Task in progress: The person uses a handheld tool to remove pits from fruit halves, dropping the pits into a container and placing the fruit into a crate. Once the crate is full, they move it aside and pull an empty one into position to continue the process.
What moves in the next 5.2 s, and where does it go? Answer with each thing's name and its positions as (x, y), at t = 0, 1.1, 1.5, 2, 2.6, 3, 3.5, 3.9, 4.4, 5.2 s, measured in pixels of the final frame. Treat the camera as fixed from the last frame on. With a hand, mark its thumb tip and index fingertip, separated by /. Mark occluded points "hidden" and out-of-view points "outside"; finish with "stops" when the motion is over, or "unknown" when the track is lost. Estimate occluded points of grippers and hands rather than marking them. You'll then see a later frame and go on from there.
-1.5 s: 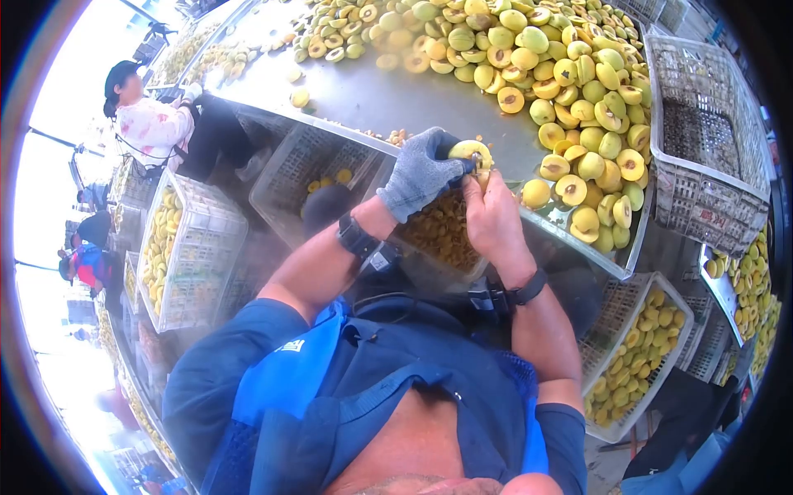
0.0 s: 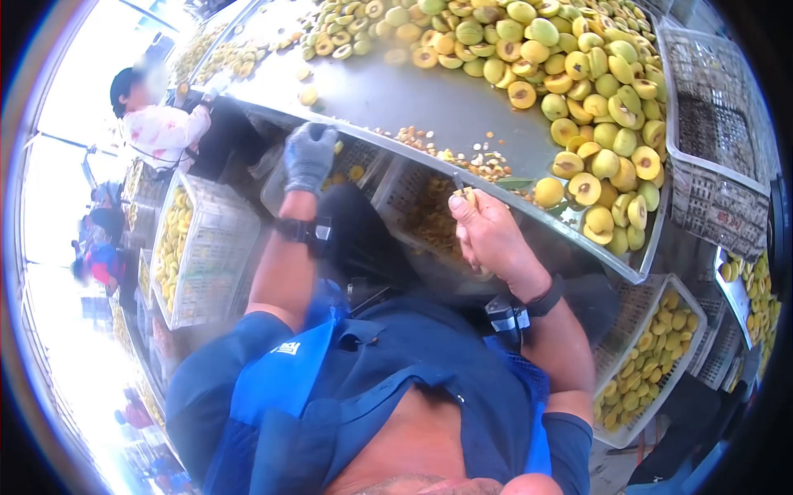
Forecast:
wooden-handled pitting tool: (467, 196) (533, 160) (499, 173) (489, 183) (459, 220) (440, 217) (450, 219) (462, 214) (457, 212) (450, 201)
yellow fruit half: (522, 95) (518, 129) (490, 153) (486, 161) (456, 166) hidden hidden hidden hidden hidden
yellow-green fruit half: (564, 131) (564, 131) (564, 131) (564, 131) (564, 131) (564, 131) (565, 132) (518, 155) (428, 173) (441, 185)
left hand: (337, 126)/(335, 122) (511, 132)/(510, 118) (488, 157)/(482, 140) (481, 162)/(475, 148) (473, 152)/(480, 153) (340, 120)/(339, 120) (555, 153)/(550, 135) (511, 160)/(518, 141) (423, 180)/(423, 159) (438, 191)/(437, 172)
right hand: (454, 199)/(459, 222) (520, 162)/(525, 172) (489, 176)/(493, 182) (479, 179)/(474, 193) (454, 198)/(451, 225) (437, 224)/(447, 232) (450, 232)/(464, 233) (457, 229)/(474, 226) (451, 220)/(466, 221) (442, 206)/(452, 211)

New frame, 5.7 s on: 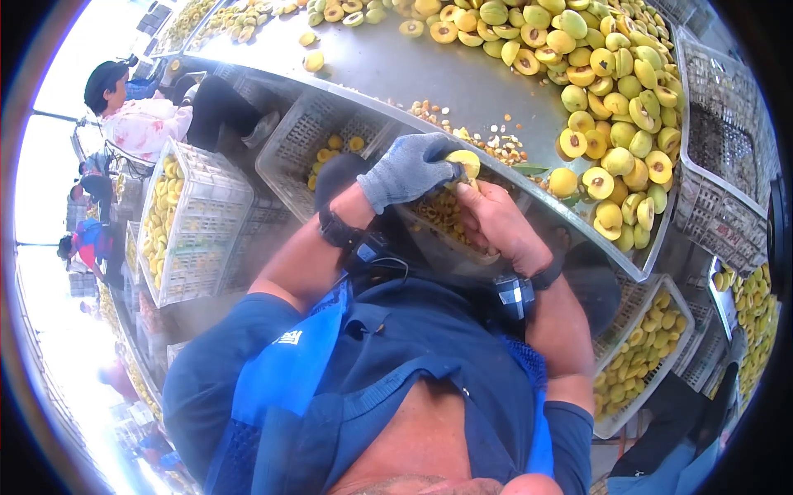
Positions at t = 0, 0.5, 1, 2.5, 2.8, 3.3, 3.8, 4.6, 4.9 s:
wooden-handled pitting tool: (471, 184) (464, 215) (456, 192) (525, 168) (548, 171) (527, 163) (509, 168) (464, 194) (471, 194)
yellow-green fruit half: (463, 163) (468, 173) (434, 160) hidden hidden hidden hidden hidden hidden
yellow fruit half: (572, 142) (572, 142) (572, 142) (576, 144) (567, 150) (520, 137) (509, 147) (451, 142) hidden
left hand: (454, 169)/(460, 151) (464, 147)/(478, 150) (435, 141)/(440, 138) (571, 140)/(565, 119) (569, 152)/(566, 138) (517, 143)/(516, 123) (500, 149)/(506, 130) (454, 128)/(460, 118) (355, 100)/(345, 91)
right hand: (458, 186)/(464, 208) (458, 189)/(453, 217) (450, 195)/(458, 202) (513, 179)/(529, 179) (538, 175)/(549, 180) (516, 169)/(526, 176) (496, 172)/(493, 179) (456, 199)/(461, 220) (466, 205)/(476, 206)

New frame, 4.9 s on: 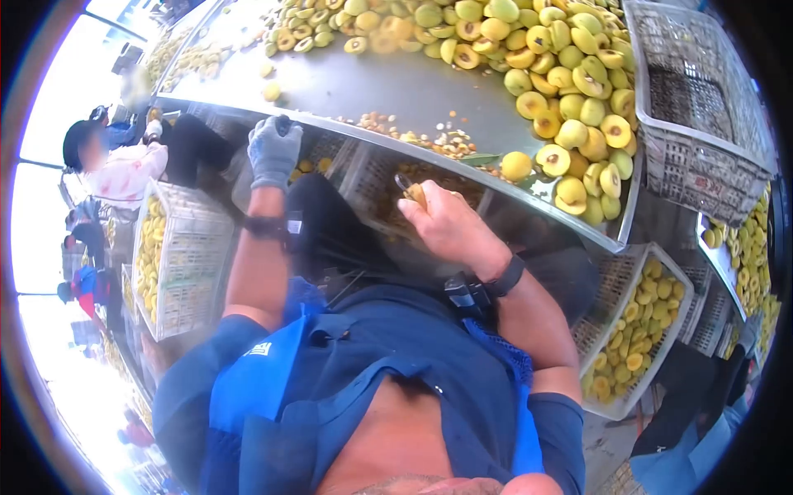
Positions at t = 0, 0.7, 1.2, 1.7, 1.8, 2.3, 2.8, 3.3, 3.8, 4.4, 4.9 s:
wooden-handled pitting tool: (413, 192) (471, 161) (427, 167) (422, 174) (421, 175) (410, 214) (416, 207) (428, 180) (469, 155) (442, 164) (430, 166)
yellow fruit half: (515, 166) (510, 140) (407, 148) (419, 155) (415, 156) (400, 160) hidden hidden hidden hidden hidden
yellow fruit half: hidden hidden hidden hidden hidden hidden hidden (467, 47) (465, 73) (438, 141) (425, 145)
left hand: (303, 122)/(295, 116) (511, 148)/(517, 132) (393, 124)/(417, 129) (406, 142)/(420, 139) (407, 140)/(417, 136) (388, 141)/(412, 145) (289, 135)/(286, 131) (473, 46)/(460, 24) (456, 76)/(465, 77) (424, 139)/(438, 131) (423, 123)/(431, 120)
right hand: (408, 202)/(421, 203) (457, 167)/(466, 165) (414, 175)/(423, 174) (410, 174)/(411, 187) (411, 173)/(412, 193) (397, 198)/(402, 221) (413, 213)/(430, 213) (424, 191)/(442, 188) (455, 155)/(470, 162) (427, 169)/(423, 173) (422, 169)/(420, 190)

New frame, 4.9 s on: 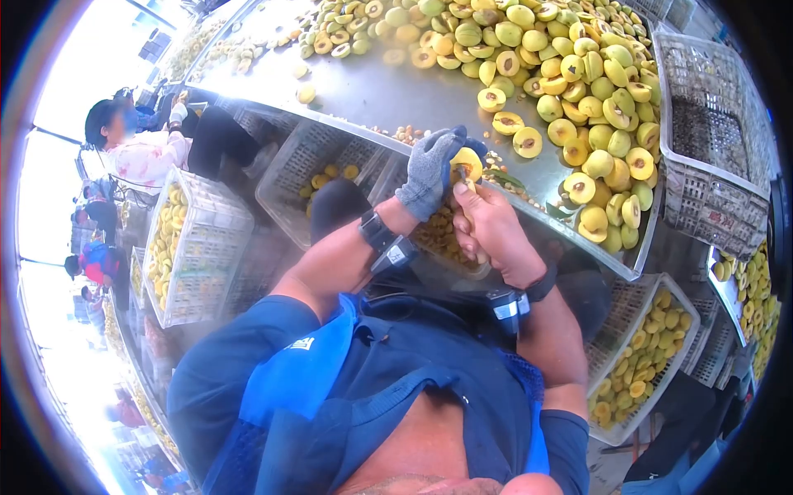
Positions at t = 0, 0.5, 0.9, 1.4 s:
wooden-handled pitting tool: (468, 186) (443, 217) (447, 216) (465, 192)
yellow fruit half: (465, 165) (425, 155) (342, 142) hidden
left hand: (466, 143)/(472, 140) (420, 127)/(438, 137) (333, 120)/(332, 118) (496, 109)/(489, 96)
right hand: (460, 188)/(456, 207) (434, 225)/(445, 235) (440, 227)/(453, 228) (460, 201)/(477, 204)

